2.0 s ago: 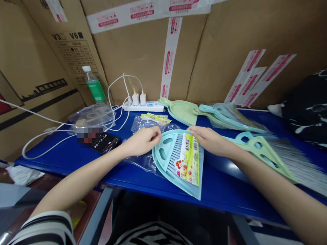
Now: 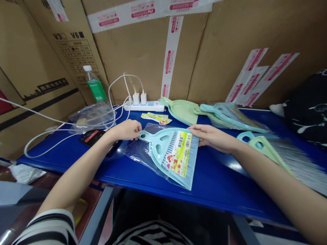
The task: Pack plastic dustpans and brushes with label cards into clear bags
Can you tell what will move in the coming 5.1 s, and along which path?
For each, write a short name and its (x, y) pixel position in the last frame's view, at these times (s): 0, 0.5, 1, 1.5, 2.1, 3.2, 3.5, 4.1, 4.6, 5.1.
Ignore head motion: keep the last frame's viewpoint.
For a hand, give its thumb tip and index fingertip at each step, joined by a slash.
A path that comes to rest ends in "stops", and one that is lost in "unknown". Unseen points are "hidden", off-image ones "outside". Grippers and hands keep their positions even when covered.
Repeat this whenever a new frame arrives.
light blue dustpan and brush set: (171, 151) (167, 146) (168, 144) (168, 142) (168, 142) (164, 140) (159, 140) (160, 141) (161, 143) (165, 146)
clear plastic bag: (161, 152) (160, 149) (161, 147) (161, 146) (162, 145) (163, 145) (164, 146) (167, 149) (167, 151) (172, 155)
yellow-green label card: (180, 154) (176, 147) (175, 144) (174, 143) (175, 144) (170, 141) (166, 142) (166, 144) (165, 146) (169, 149)
left hand: (136, 135)/(140, 137) (134, 134)/(138, 137) (133, 131)/(137, 133) (133, 130)/(137, 132) (134, 129)/(137, 131) (132, 127)/(132, 128) (130, 125)/(130, 126) (130, 124)/(132, 125) (134, 122)/(135, 123) (155, 138)/(158, 136)
right hand: (184, 131)/(183, 135) (186, 135)/(177, 129) (185, 134)/(182, 125) (182, 134)/(183, 130) (178, 139)/(182, 132) (189, 137)/(184, 122) (191, 138)/(185, 124) (194, 142)/(184, 131) (187, 134)/(183, 132) (198, 142)/(185, 136)

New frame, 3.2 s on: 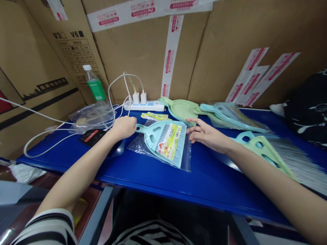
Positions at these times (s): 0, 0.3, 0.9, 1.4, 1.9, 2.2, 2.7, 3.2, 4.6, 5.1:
light blue dustpan and brush set: (164, 140) (159, 139) (160, 141) (160, 143) (165, 145) (167, 146) (168, 146) (171, 145) (174, 141) (173, 139)
clear plastic bag: (162, 144) (164, 146) (167, 149) (166, 151) (171, 155) (173, 157) (174, 157) (177, 158) (177, 152) (176, 150)
yellow-green label card: (170, 141) (165, 141) (165, 144) (165, 145) (168, 149) (170, 151) (170, 151) (172, 153) (176, 147) (175, 146)
left hand: (131, 126)/(132, 128) (130, 125)/(130, 125) (130, 123)/(132, 124) (134, 121)/(134, 122) (155, 138)/(158, 136) (160, 149)/(162, 137) (161, 148)/(165, 138) (158, 145)/(167, 140) (163, 162)/(171, 166) (159, 158)/(168, 165)
right hand: (189, 137)/(184, 121) (191, 138)/(185, 124) (194, 142)/(184, 131) (187, 134)/(183, 131) (198, 142)/(184, 136) (200, 148)/(195, 148) (189, 136)/(191, 137) (195, 148)/(201, 146) (191, 157)/(205, 150) (192, 160)/(203, 151)

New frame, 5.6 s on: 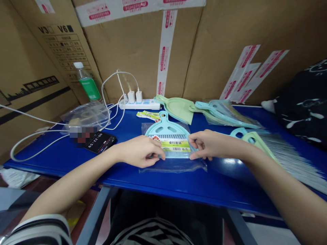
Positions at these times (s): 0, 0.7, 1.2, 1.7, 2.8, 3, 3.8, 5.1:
right hand: (188, 158)/(198, 149) (188, 160)/(199, 152) (188, 159)/(199, 152) (187, 160)/(198, 152) (182, 157)/(193, 153) (181, 159)/(189, 154) (182, 157)/(184, 163) (191, 160)/(183, 166)

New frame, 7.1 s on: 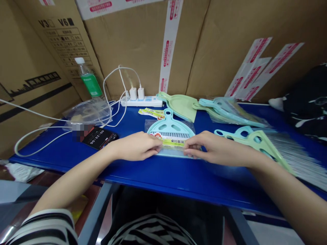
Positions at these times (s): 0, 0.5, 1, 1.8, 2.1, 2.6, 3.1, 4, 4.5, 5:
left hand: (155, 152)/(154, 156) (155, 150)/(155, 155) (155, 150)/(155, 151) (153, 142)/(151, 144) (153, 140)/(149, 143) (147, 138)/(151, 142) (148, 139)/(160, 138) (155, 143)/(169, 146) (145, 140)/(159, 146) (140, 136)/(148, 146)
right hand: (183, 152)/(193, 161) (191, 150)/(188, 152) (190, 147)/(183, 145) (189, 144)/(186, 145) (191, 144)/(186, 144) (193, 144)/(180, 138) (195, 145)/(180, 142) (195, 144)/(173, 148) (200, 143)/(186, 150) (204, 140)/(196, 150)

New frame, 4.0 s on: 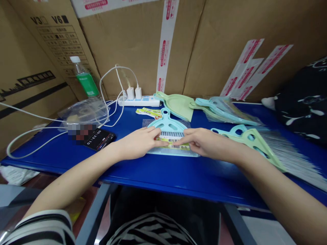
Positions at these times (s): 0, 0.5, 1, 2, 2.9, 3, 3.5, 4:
left hand: (153, 143)/(167, 145) (143, 140)/(157, 145) (138, 136)/(145, 145) (142, 139)/(144, 137) stops
right hand: (192, 143)/(171, 147) (197, 142)/(183, 149) (200, 139)/(193, 148) (193, 146)/(193, 142) stops

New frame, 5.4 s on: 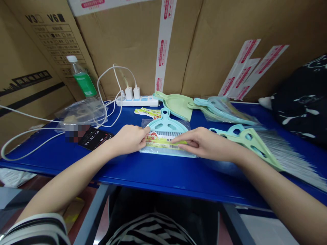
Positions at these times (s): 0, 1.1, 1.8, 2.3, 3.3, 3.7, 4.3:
left hand: (142, 139)/(142, 139) (154, 145)/(168, 144) (151, 145)/(163, 144) (146, 143)/(154, 147) (144, 138)/(141, 140) (142, 140)/(144, 137) (143, 140)/(144, 136)
right hand: (178, 146)/(172, 147) (178, 147)/(170, 149) (179, 147)/(170, 149) (181, 146)/(174, 150) (189, 143)/(193, 144) (192, 145)/(190, 141) (194, 142)/(192, 141)

